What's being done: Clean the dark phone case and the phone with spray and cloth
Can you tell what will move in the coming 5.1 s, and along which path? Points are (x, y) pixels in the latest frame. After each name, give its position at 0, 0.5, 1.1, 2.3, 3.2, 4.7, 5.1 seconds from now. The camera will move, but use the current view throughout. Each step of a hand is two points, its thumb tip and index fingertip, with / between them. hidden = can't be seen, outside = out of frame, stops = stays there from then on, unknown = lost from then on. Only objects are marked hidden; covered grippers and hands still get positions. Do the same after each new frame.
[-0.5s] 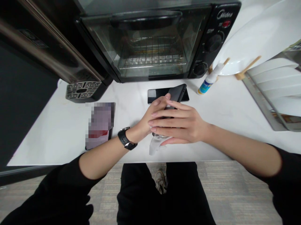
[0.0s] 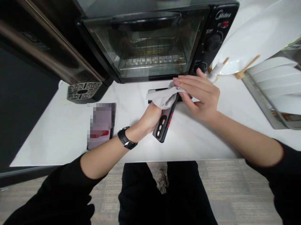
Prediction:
dark translucent phone case: hidden hidden (171, 105) (177, 105) hidden (178, 106) (174, 104)
gray cleaning cloth: (165, 96) (160, 106) (189, 97) (175, 88) (187, 107) hidden (191, 104)
right hand: (181, 93)/(172, 83) (173, 111)/(165, 107) (179, 95)/(181, 94) (184, 111)/(176, 91) (192, 97)/(191, 86) unknown

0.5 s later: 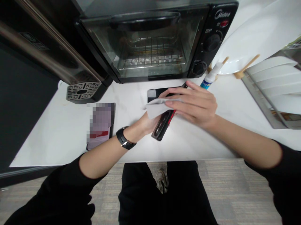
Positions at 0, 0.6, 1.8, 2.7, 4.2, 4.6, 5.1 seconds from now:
dark translucent phone case: hidden (171, 105) (177, 105) hidden (177, 106) (174, 104) (177, 111)
gray cleaning cloth: (160, 106) (188, 97) (174, 88) (186, 107) hidden (190, 104) (194, 122)
right hand: (173, 111)/(164, 107) (178, 95)/(181, 94) (184, 111)/(175, 91) (192, 97)/(190, 87) unknown

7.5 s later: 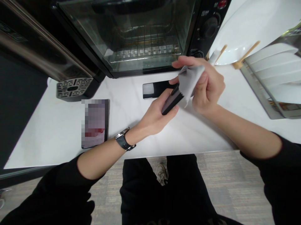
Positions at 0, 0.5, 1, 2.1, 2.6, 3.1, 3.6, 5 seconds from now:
dark translucent phone case: (174, 99) (167, 108) (167, 101) (167, 111) (167, 103) (170, 103) (173, 102) (175, 92)
gray cleaning cloth: (190, 83) (182, 91) (184, 79) (188, 100) (186, 80) (191, 91) (189, 96) (188, 91)
left hand: (179, 106)/(179, 98) (182, 108)/(177, 105) (178, 102)/(177, 100) (183, 109)/(180, 104) stops
right hand: (203, 77)/(181, 59) (184, 92)/(180, 68) (188, 78)/(179, 66) (183, 93)/(177, 66) (194, 83)/(176, 55) (211, 94)/(177, 66) (211, 94)/(180, 64) (202, 94)/(175, 69)

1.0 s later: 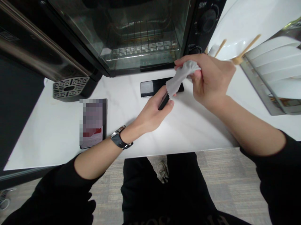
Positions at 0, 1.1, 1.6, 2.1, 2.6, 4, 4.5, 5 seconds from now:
dark translucent phone case: (165, 99) (165, 109) (164, 101) (168, 102) (170, 100) (173, 89) (161, 105) (171, 105)
gray cleaning cloth: (181, 76) (184, 98) (182, 77) (188, 89) (186, 93) (185, 88) (182, 85) (187, 112)
left hand: (176, 100)/(175, 98) (181, 107)/(178, 102) (180, 103)/(176, 101) (181, 108)/(178, 99) (180, 109)/(178, 103) (179, 109)/(178, 101) (176, 105)/(176, 100) (183, 109)/(182, 98)
right hand: (185, 75)/(176, 62) (179, 90)/(171, 62) (191, 79)/(171, 50) (209, 91)/(172, 62) (209, 91)/(175, 59) (199, 91)/(170, 65) (196, 75)/(171, 57) (187, 103)/(168, 89)

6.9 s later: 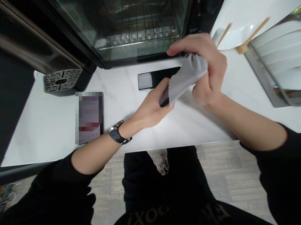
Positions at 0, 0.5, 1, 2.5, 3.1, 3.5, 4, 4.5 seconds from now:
dark translucent phone case: (165, 96) (166, 95) (172, 93) (171, 93) (170, 92) (168, 94) (167, 92) (168, 94)
gray cleaning cloth: (187, 76) (188, 74) (189, 94) (190, 97) (188, 95) (190, 80) (186, 89) (185, 98)
left hand: (175, 101)/(177, 94) (178, 101)/(178, 90) (182, 102)/(178, 92) (178, 102)/(178, 88) (181, 103)/(177, 90) (179, 103)/(175, 92) (180, 103)/(175, 91) (179, 104)/(179, 90)
right hand: (199, 66)/(169, 57) (199, 66)/(168, 56) (202, 91)/(165, 76) (189, 89)/(164, 83) (192, 85)/(165, 77) (197, 72)/(169, 63) (193, 80)/(168, 73) (194, 91)/(165, 80)

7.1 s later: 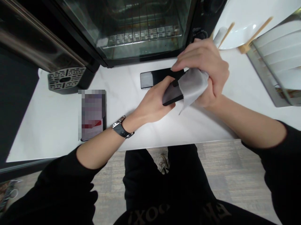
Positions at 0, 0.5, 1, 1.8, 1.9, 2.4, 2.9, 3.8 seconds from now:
dark translucent phone case: (174, 91) (173, 92) (173, 93) (179, 92) (177, 72) (170, 87) (164, 98) (159, 88)
gray cleaning cloth: (193, 86) (194, 87) (195, 92) (211, 79) (218, 62) (199, 65) (164, 79) (168, 78)
left hand: (177, 102)/(179, 92) (177, 104)/(179, 93) (179, 104)/(180, 92) (182, 103)/(181, 87) (177, 89)/(180, 85) (178, 85)/(173, 87) (157, 63)/(175, 78) (142, 66)/(159, 56)
right hand: (206, 81)/(171, 76) (207, 69)/(175, 72) (204, 78)/(174, 78) (225, 58)/(184, 68) (233, 45)/(194, 55) (207, 39)/(203, 37) (167, 88)/(157, 83) (168, 86)/(165, 86)

